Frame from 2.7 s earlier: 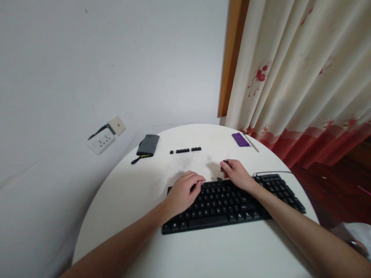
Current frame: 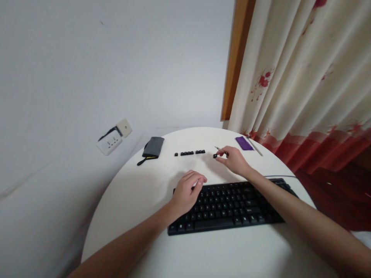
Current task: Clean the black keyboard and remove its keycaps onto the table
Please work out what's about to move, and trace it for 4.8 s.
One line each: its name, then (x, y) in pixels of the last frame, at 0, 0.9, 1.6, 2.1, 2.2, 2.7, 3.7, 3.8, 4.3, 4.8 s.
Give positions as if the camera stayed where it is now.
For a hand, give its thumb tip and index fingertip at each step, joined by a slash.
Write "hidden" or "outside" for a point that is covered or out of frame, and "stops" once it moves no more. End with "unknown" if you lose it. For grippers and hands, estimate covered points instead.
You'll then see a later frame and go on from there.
black keyboard: (238, 205) (238, 205) (238, 205) (238, 205) (238, 205) (233, 206) (210, 215) stops
wire keycap puller: (223, 151) (212, 148) (212, 148) (212, 148) (213, 145) (251, 142) (234, 156) (222, 168) (214, 181) (210, 180)
black keycap: (215, 156) (206, 152) stops
left hand: (202, 180)/(206, 184) (203, 182)/(207, 187) (204, 182)/(207, 188) (204, 182)/(207, 189) (203, 183)/(207, 189) (212, 198)/(215, 186) (205, 196)/(205, 185) (207, 193)/(208, 187) (209, 196)/(209, 194) (209, 194)/(210, 195)
right hand: (216, 160)/(216, 157) (209, 153)/(208, 152) (209, 154)/(208, 152) (209, 154)/(208, 152) (210, 149)/(210, 148) (244, 140)/(237, 137) (229, 158)/(228, 160) (222, 166)/(221, 167) (209, 185)/(211, 189) (208, 184)/(212, 190)

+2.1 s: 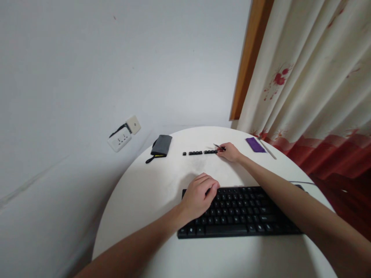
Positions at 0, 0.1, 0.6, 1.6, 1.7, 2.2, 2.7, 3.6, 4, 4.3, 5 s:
black keyboard: (245, 212) (245, 212) (245, 211) (225, 220) (224, 219) (228, 220) stops
wire keycap puller: (221, 148) (224, 145) (269, 143) (250, 158) (237, 170) (227, 184) (223, 183) (229, 176) stops
left hand: (217, 185)/(220, 191) (216, 185)/(220, 191) (225, 202)/(228, 189) (217, 199)/(217, 186) (218, 196)/(220, 189) (220, 198)/(221, 197) (221, 197)/(222, 197) (218, 191)/(220, 185) (216, 188)/(219, 184) (219, 189)/(223, 186) (220, 192)/(224, 190)
right hand: (218, 154)/(218, 152) (220, 149)/(219, 148) (261, 141)/(253, 137) (244, 160)/(243, 162) (237, 168)/(235, 170) (222, 187)/(224, 192) (220, 187)/(224, 193) (224, 178)/(224, 185) (226, 175)/(223, 182) (226, 176)/(225, 183) (225, 174)/(227, 184)

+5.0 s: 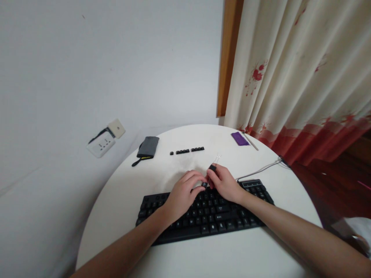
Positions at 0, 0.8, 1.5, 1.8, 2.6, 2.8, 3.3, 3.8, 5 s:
wire keycap puller: (212, 168) (212, 171) (209, 177) (209, 176) (214, 147) (212, 145) stops
black keycap: (205, 185) (199, 176) (202, 179) (201, 178) (210, 149) stops
left hand: (203, 187)/(207, 184) (199, 179)/(200, 175) (202, 182)/(200, 179) (202, 181)/(201, 178) (194, 174)/(198, 180) stops
right hand: (207, 170)/(210, 179) (208, 174)/(205, 174) (205, 183)/(203, 182) (205, 182)/(204, 181) (212, 150)/(211, 149) stops

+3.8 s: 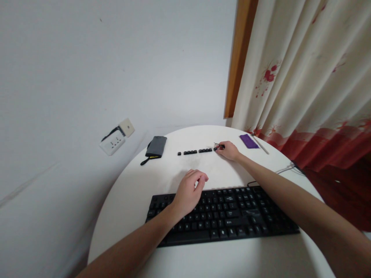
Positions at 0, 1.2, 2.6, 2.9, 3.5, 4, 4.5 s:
wire keycap puller: (220, 147) (220, 146) (227, 176) (223, 181) (222, 176) (224, 175) (225, 173)
left hand: (205, 176)/(208, 183) (204, 176)/(207, 183) (206, 177)/(209, 184) (206, 178)/(209, 185) (207, 179)/(210, 186) (215, 191)/(214, 182) (213, 189)/(214, 182)
right hand: (217, 151)/(218, 150) (217, 151)/(218, 150) (221, 182)/(224, 182) (217, 187)/(220, 188) (217, 181)/(223, 188) (219, 177)/(221, 183) (220, 176)/(219, 182)

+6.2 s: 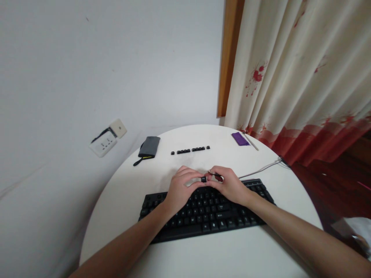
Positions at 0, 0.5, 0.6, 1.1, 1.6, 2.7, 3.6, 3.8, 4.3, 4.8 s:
wire keycap puller: (216, 175) (216, 165) (222, 152) (219, 144) (217, 144) (216, 144) (216, 144) (216, 144) (216, 144) (226, 134)
black keycap: (203, 179) (209, 169) (213, 155) (215, 148) (213, 147) stops
left hand: (205, 182)/(205, 178) (202, 178)/(204, 175) stops
right hand: (205, 183)/(208, 182) (211, 171)/(211, 171) (215, 158)/(215, 157) (216, 149)/(217, 148) (215, 148)/(215, 147) (214, 149)/(214, 148) (213, 149)/(214, 148) (213, 149)/(214, 148) (213, 149)/(213, 147) (220, 135)/(215, 137)

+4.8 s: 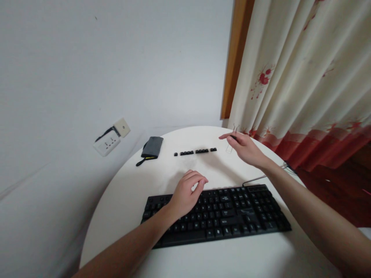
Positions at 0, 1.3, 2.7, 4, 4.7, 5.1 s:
wire keycap puller: (233, 137) (225, 170) (221, 173) (230, 142) (223, 147) (223, 147)
black keycap: hidden (220, 188) (212, 191) (223, 145) (219, 149) (218, 149)
left hand: (205, 180)/(208, 186) (206, 181)/(209, 186) (212, 192)/(214, 189) (203, 180)/(206, 175) (204, 181)/(208, 181) (205, 182)/(210, 183)
right hand: (227, 138)/(220, 140) (219, 170)/(222, 180) (216, 174)/(215, 180) (224, 149)/(225, 148) (220, 151)/(221, 151) (220, 150)/(221, 151)

